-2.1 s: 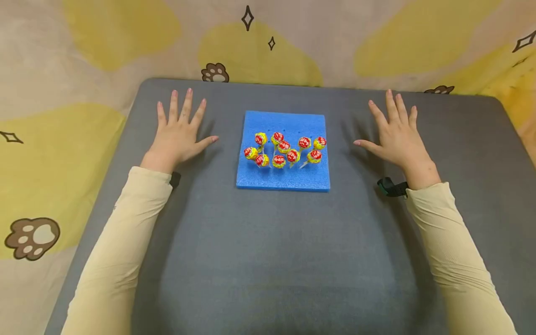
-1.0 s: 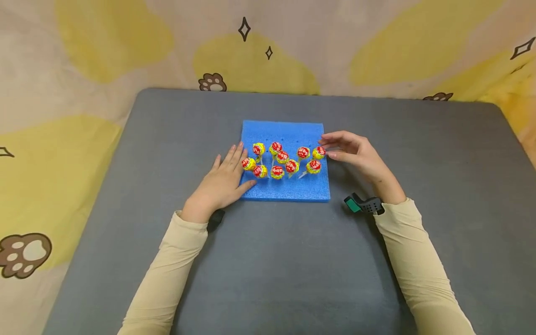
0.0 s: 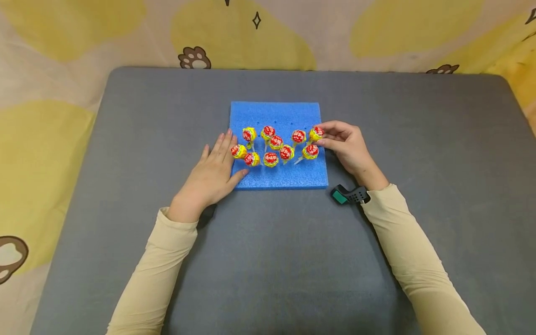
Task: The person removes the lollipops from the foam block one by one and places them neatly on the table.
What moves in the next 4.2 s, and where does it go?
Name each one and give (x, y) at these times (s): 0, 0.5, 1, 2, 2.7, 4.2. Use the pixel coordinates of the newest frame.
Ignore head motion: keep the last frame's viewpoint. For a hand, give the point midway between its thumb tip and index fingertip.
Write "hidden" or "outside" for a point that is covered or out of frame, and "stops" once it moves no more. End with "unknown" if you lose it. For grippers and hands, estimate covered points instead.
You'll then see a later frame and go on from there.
yellow and red lollipop: (316, 135) (317, 133) (337, 122) (326, 126) stops
right hand: (314, 135) (317, 129) (340, 116) (327, 122) (330, 123) (318, 143)

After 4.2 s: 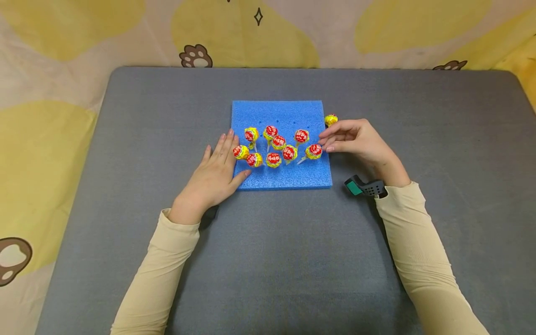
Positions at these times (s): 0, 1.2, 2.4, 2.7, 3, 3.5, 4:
yellow and red lollipop: (313, 152) (313, 151) (312, 150) (313, 150) (314, 149) (323, 140) (337, 128)
right hand: (321, 143) (314, 151) (314, 149) (313, 150) (314, 149) (324, 137) (340, 123)

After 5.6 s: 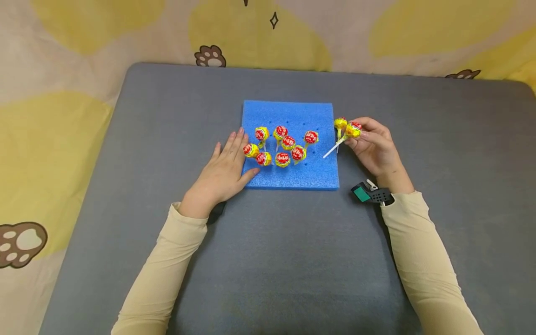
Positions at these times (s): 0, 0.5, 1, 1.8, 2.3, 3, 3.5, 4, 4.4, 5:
yellow and red lollipop: (349, 133) (343, 177) (312, 262) (352, 130) (355, 129) (357, 132) (359, 131) (357, 129) (357, 128) (362, 135)
white wireless earbud: (371, 185) (371, 211) (354, 274) (354, 271) (354, 271) hidden hidden hidden hidden hidden
right hand: (352, 129) (345, 170) (316, 239) (356, 120) (347, 120) (349, 118) (350, 119) (350, 119) (354, 120) (349, 107)

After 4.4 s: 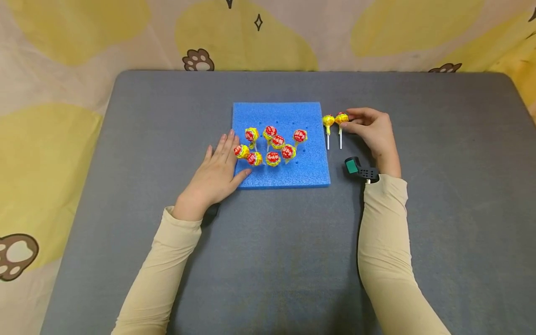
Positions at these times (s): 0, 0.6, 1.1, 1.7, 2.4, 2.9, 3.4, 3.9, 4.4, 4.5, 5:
yellow and red lollipop: (301, 137) (301, 137) (301, 137) (301, 137) (300, 136) (301, 136) (301, 136) (321, 123) (353, 115) (359, 114) (365, 120)
right hand: (342, 117) (336, 105) (317, 119) (302, 135) (297, 138) (299, 137) (300, 136) (322, 119) (354, 110) (360, 110) (367, 115)

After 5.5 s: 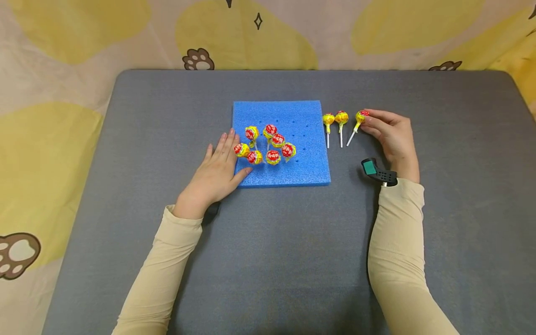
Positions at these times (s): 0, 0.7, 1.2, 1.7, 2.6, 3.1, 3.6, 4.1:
yellow and red lollipop: (360, 121) (354, 123) (354, 122) (354, 121) (353, 121) (351, 126) stops
right hand: (361, 114) (357, 114) (357, 114) (353, 115) (357, 114) (353, 106) (318, 124) (295, 143)

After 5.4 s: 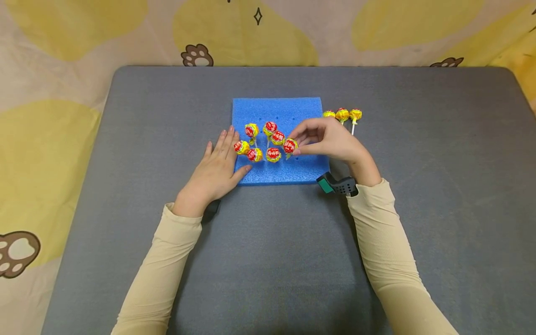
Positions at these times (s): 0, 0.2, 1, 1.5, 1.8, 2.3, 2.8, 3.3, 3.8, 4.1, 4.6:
yellow and red lollipop: (290, 147) (291, 145) (305, 134) (322, 125) (334, 121) (348, 116) (375, 114) (376, 119) (374, 119) (371, 118) (367, 120)
right hand: (289, 145) (291, 144) (306, 132) (324, 123) (335, 118) (351, 112) (379, 108) (379, 111) (373, 112) stops

